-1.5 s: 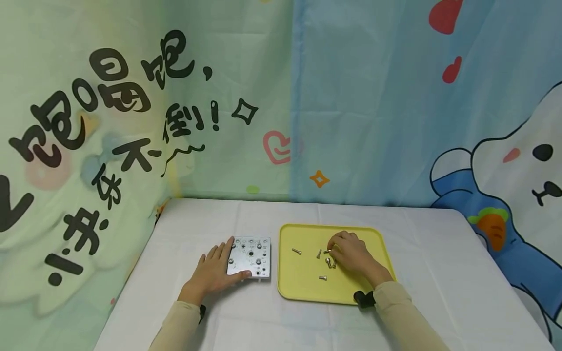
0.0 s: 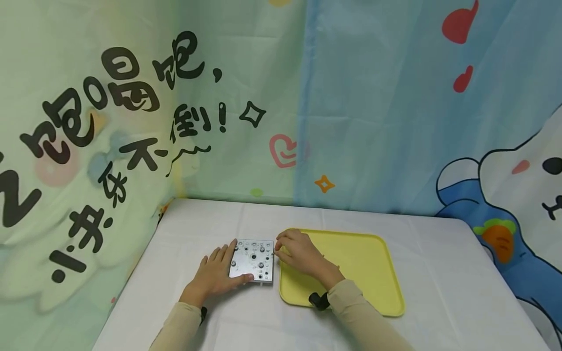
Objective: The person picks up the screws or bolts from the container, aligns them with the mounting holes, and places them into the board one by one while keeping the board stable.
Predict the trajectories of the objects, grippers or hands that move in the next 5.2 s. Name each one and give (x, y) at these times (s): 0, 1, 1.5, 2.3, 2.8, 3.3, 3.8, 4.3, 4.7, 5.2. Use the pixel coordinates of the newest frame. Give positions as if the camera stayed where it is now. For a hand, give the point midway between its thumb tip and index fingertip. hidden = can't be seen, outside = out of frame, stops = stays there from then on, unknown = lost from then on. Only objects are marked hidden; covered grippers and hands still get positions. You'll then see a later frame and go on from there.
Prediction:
thick silver bolt: (332, 268) (332, 268) (332, 268) (332, 268) (332, 266) (329, 267) (322, 263) (299, 256) (277, 252) (259, 252)
right hand: (295, 247) (287, 250) (314, 245) (347, 255) (345, 260) (345, 259) (339, 255) (317, 249) (297, 246) (280, 246)

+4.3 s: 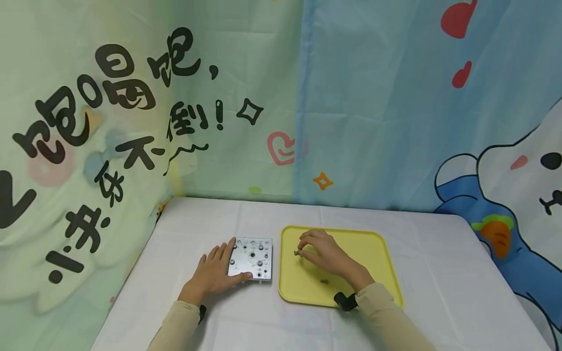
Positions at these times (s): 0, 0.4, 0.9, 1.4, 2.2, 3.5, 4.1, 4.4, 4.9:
thick silver bolt: (298, 253) (276, 250) (258, 250) (253, 253) stops
short silver bolt: (324, 281) (324, 281) (324, 281) (324, 281) (324, 281) (325, 282) (320, 279) (310, 274) (279, 269)
right hand: (316, 247) (295, 244) (279, 244) (274, 246) (310, 245) (342, 276) (337, 272) (327, 268) (300, 263)

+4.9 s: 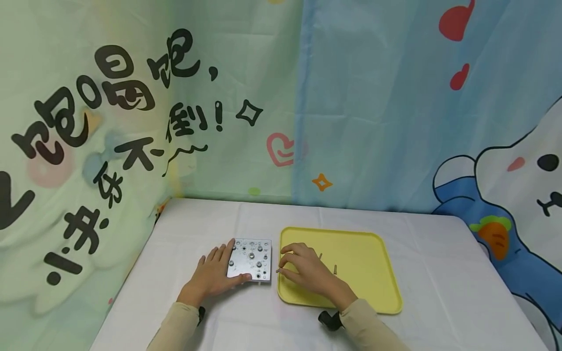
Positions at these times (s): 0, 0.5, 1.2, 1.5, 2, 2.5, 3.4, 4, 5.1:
short silver bolt: (278, 270) (264, 272) (259, 274) stops
long silver screw: (297, 255) (297, 255) (297, 255) (297, 255) (297, 255) (297, 255) (298, 255) (289, 259) (267, 268)
right hand: (299, 264) (285, 265) (278, 267) (285, 263) (314, 253) (319, 248) (318, 251) (309, 252) (287, 261)

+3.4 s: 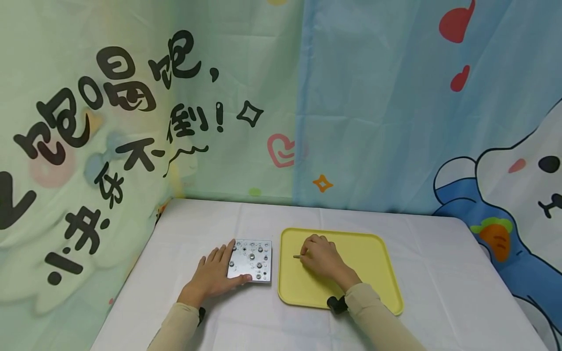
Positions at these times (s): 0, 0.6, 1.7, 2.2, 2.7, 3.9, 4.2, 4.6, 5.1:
long silver screw: (299, 256) (289, 260) (267, 269) stops
thin silver screw: (320, 258) (320, 258) (320, 258) (320, 258) hidden (318, 259) (319, 259) (317, 257) (307, 252)
right hand: (318, 252) (309, 253) (288, 262) (286, 261) (311, 255) (333, 256) (334, 257) (333, 254) (323, 246)

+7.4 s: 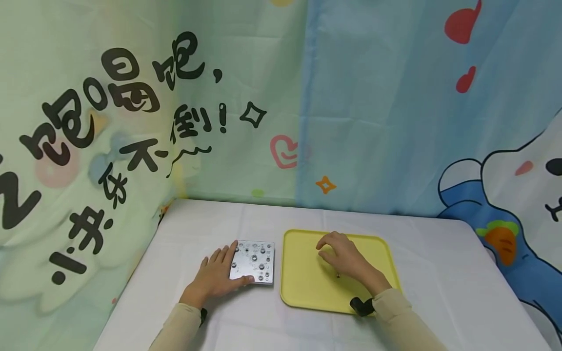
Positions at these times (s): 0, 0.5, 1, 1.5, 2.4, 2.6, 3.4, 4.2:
thin silver screw: (338, 274) (338, 274) (338, 273) (336, 274) (308, 257) (293, 250) (251, 244) (246, 247)
right hand: (334, 246) (350, 262) (352, 268) (351, 269) (323, 250) (310, 244) (270, 237) (266, 240)

